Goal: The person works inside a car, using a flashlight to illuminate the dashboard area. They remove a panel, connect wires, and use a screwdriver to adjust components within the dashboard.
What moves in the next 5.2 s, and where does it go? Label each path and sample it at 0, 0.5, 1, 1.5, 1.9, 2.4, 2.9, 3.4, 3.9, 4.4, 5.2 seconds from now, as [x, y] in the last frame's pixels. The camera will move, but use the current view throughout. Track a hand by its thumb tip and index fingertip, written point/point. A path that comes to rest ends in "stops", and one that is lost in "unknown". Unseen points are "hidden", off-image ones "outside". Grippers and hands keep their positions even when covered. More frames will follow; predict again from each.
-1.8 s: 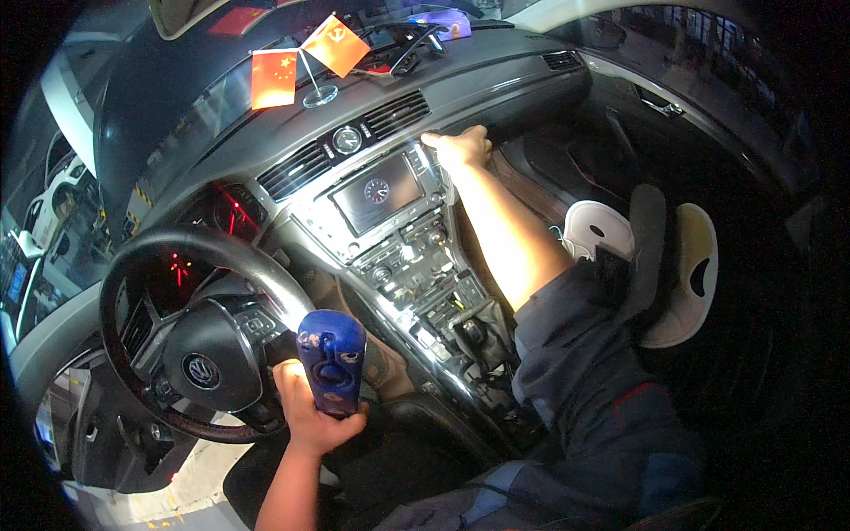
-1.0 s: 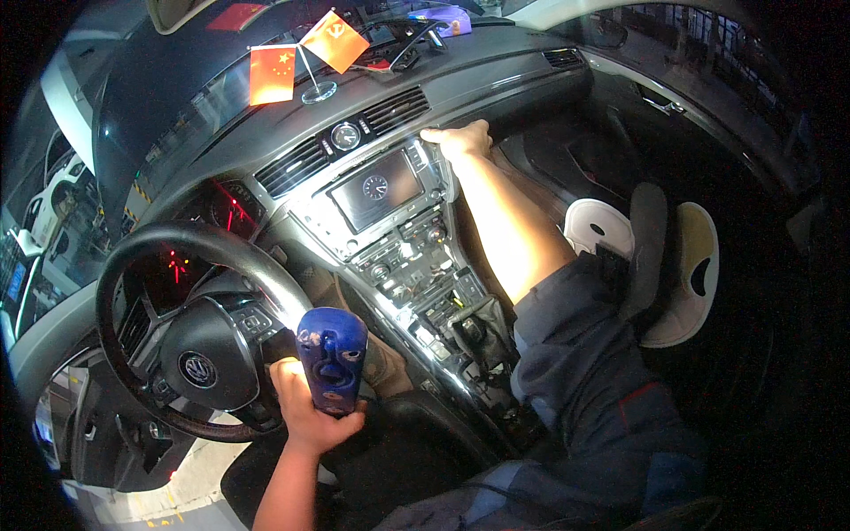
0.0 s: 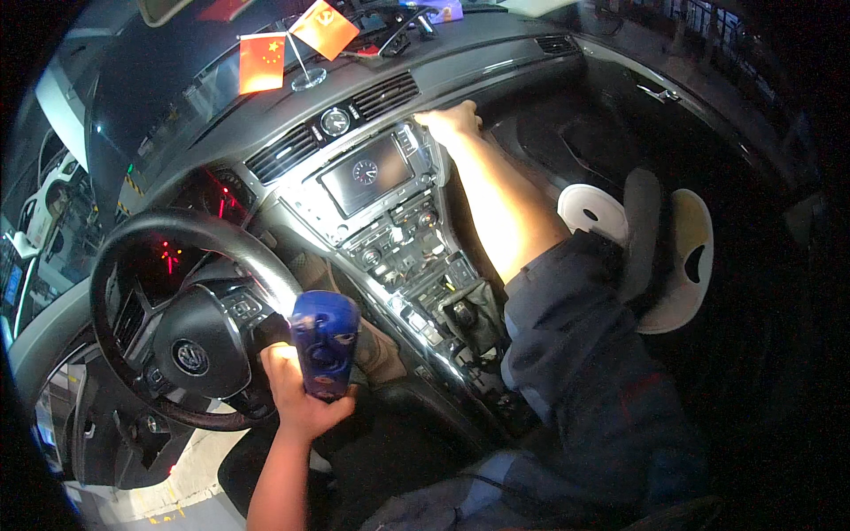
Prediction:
blue handheld work light: [325, 345] [350, 350] [384, 350] [383, 355] [368, 353] [368, 365] [373, 366] [385, 378] [388, 374] [381, 369] [360, 364]
left hand: [346, 393]/[303, 357] [346, 390]/[315, 370] [355, 388]/[330, 371] [357, 390]/[328, 372] [355, 388]/[322, 371] [343, 396]/[320, 376] [345, 396]/[322, 377] [348, 400]/[324, 381] [347, 398]/[327, 380] [347, 401]/[321, 378] [340, 397]/[316, 378]
right hand: [418, 119]/[466, 110] [427, 147]/[450, 137] [379, 189]/[383, 179] [333, 248]/[340, 245] [329, 263]/[323, 229] [399, 201]/[398, 207] [368, 229]/[369, 237] [361, 229]/[375, 238] [361, 277]/[353, 246] [376, 273]/[383, 225] [386, 253]/[404, 217]

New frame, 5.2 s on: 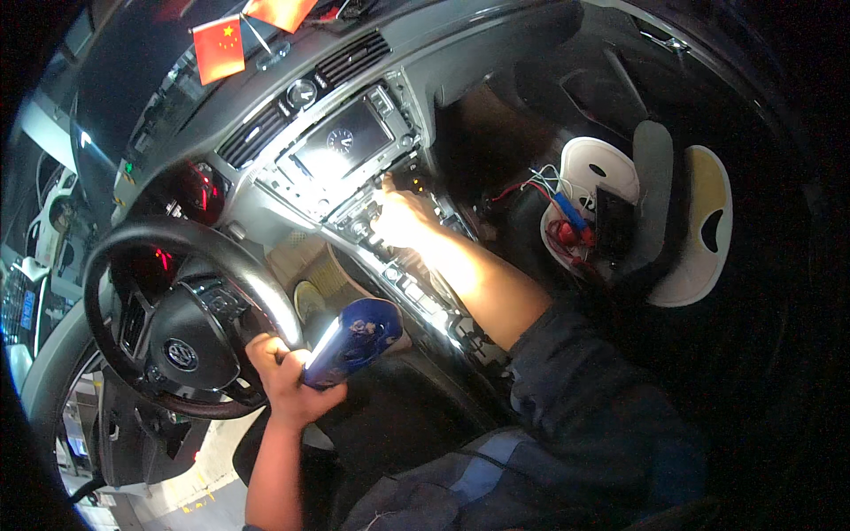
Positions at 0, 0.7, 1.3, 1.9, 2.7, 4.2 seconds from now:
blue handheld work light: [351, 344] [322, 344] [341, 327] [265, 322] [274, 307] [288, 324]
left hand: [333, 378]/[306, 361] [328, 376]/[293, 362] [335, 371]/[306, 356] [340, 376]/[290, 326] [336, 371]/[298, 328] [334, 371]/[297, 338]
right hand: [376, 222]/[393, 183] [392, 188]/[422, 142] [397, 170]/[413, 141] [372, 131]/[358, 96] [313, 138]/[318, 138] [586, 190]/[587, 185]

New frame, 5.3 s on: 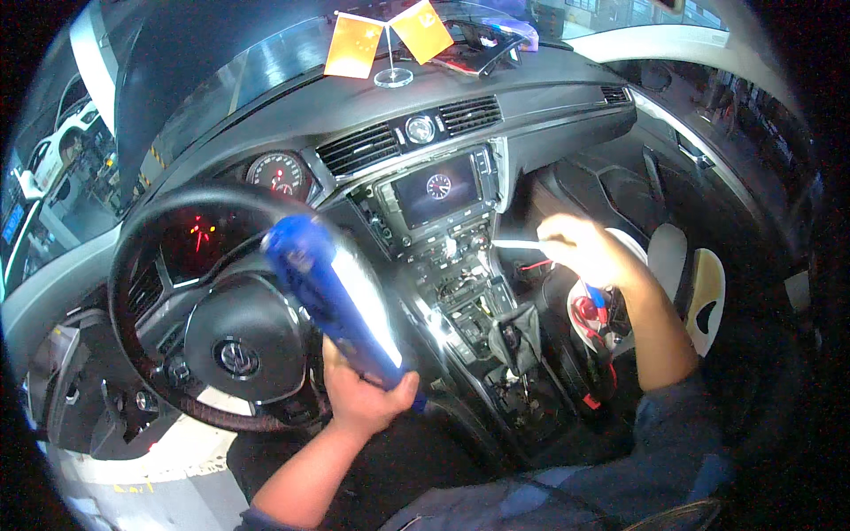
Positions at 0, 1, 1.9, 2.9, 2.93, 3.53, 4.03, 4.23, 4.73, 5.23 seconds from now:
blue handheld work light: [339, 305] [314, 336] [321, 336] [329, 329] [329, 329] [326, 336] [305, 348] [295, 347] [296, 347] [244, 380]
green-handled screwdriver: [538, 246] [444, 171] [436, 182] [427, 194] [427, 194] [432, 191] [435, 183] [439, 178] [443, 178] [444, 170]
left hand: [416, 374]/[378, 336] [421, 402]/[375, 356] [419, 403]/[407, 371] [429, 387]/[391, 349] [429, 386]/[391, 349] [428, 394]/[381, 354] [409, 401]/[384, 361] [408, 402]/[402, 374] [406, 398]/[416, 382] [406, 408]/[376, 368]
right hand: [547, 256]/[552, 252] [423, 177]/[430, 172] [415, 180]/[423, 178] [408, 191]/[415, 184] [408, 191]/[415, 184] [411, 187]/[418, 182] [412, 175]/[419, 177] [415, 169]/[422, 171] [417, 173]/[425, 170] [416, 170]/[418, 168]

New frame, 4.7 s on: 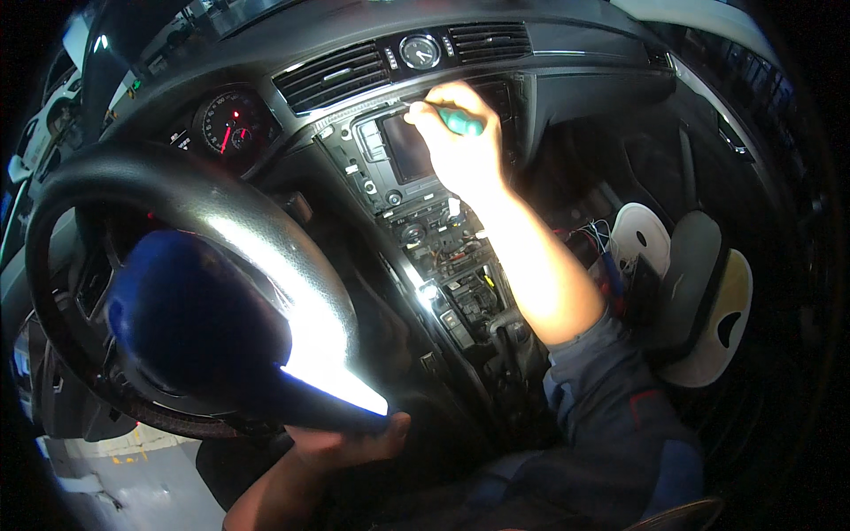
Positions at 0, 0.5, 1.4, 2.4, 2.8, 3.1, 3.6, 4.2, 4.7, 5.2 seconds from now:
blue handheld work light: [246, 345] [181, 399] [239, 354] [261, 348] [262, 350] [266, 348] [266, 347] [269, 350] [272, 341] [276, 342]
green-handled screwdriver: [449, 118] [451, 108] [478, 111] [456, 109] [459, 113] [476, 109] [464, 107] [469, 103] [467, 106] [467, 94]
left hand: [387, 404]/[397, 401] [385, 422]/[345, 380] [393, 422]/[350, 379] [383, 416]/[323, 396] [388, 414]/[341, 384] [390, 414]/[342, 362] [392, 415]/[342, 355] [387, 414]/[333, 348] [399, 404]/[340, 362] [397, 406]/[345, 361]
right hand: [413, 108]/[425, 105] [412, 105]/[415, 103] [442, 98]/[436, 97] [420, 107]/[422, 106] [423, 109]/[424, 107] [443, 100]/[441, 101] [427, 105]/[431, 105] [438, 94]/[434, 97] [436, 95]/[430, 95] [432, 90]/[431, 95]

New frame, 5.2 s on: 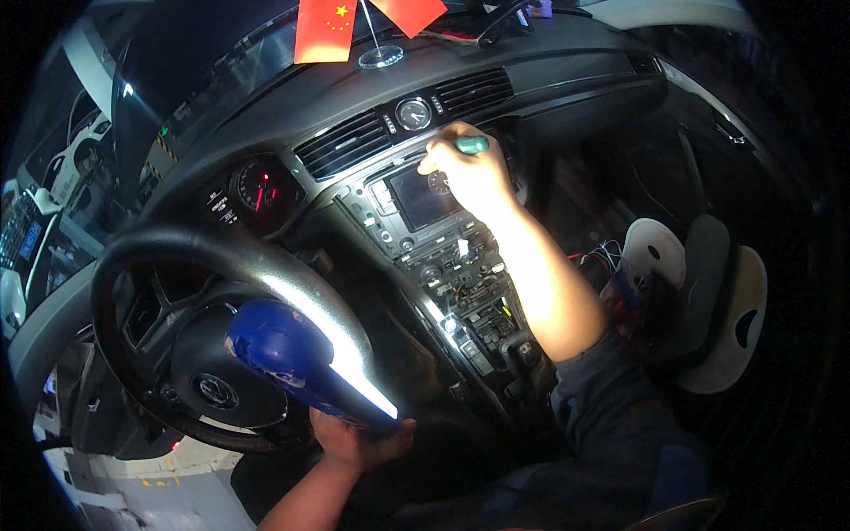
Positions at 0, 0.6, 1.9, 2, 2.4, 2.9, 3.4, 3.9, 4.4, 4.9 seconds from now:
blue handheld work light: [309, 368] [317, 365] [322, 366] [323, 366] [325, 365] [328, 368] [317, 369] [318, 371] [324, 372] [325, 371]
green-handled screwdriver: [460, 146] [452, 147] [429, 183] [433, 179] [437, 178] [447, 167] [461, 153] [462, 159] [467, 154] [460, 149]
right hand: [429, 147]/[429, 150] [422, 157]/[424, 155] [409, 187]/[406, 167] [410, 188]/[406, 168] [417, 188]/[409, 167] [419, 175]/[422, 167] [431, 152]/[428, 151] [432, 152]/[430, 157] [437, 147]/[437, 149] [429, 153]/[428, 152]

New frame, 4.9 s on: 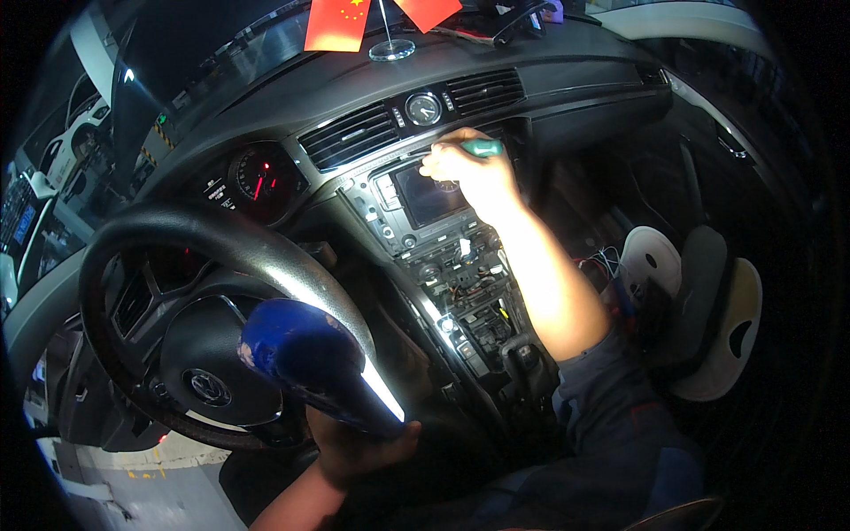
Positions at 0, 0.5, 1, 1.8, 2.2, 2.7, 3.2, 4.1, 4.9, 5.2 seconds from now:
green-handled screwdriver: [467, 147] [456, 164] [467, 156] [476, 145] [474, 141] [471, 142] [471, 146] [465, 140] [457, 147] [456, 144]
left hand: [421, 430]/[368, 379] [420, 432]/[364, 375] [417, 434]/[360, 372] [420, 426]/[373, 383] [420, 424]/[370, 384] [415, 422]/[367, 381] [414, 428]/[367, 378] [411, 419]/[369, 382] stops
right hand: [436, 150]/[435, 149] [423, 169]/[424, 162] [435, 161]/[436, 154] [456, 135]/[443, 142] [457, 122]/[437, 142] [459, 124]/[445, 139] [449, 129]/[443, 141] [470, 112]/[460, 136] [466, 118]/[454, 143] [463, 113]/[453, 141]

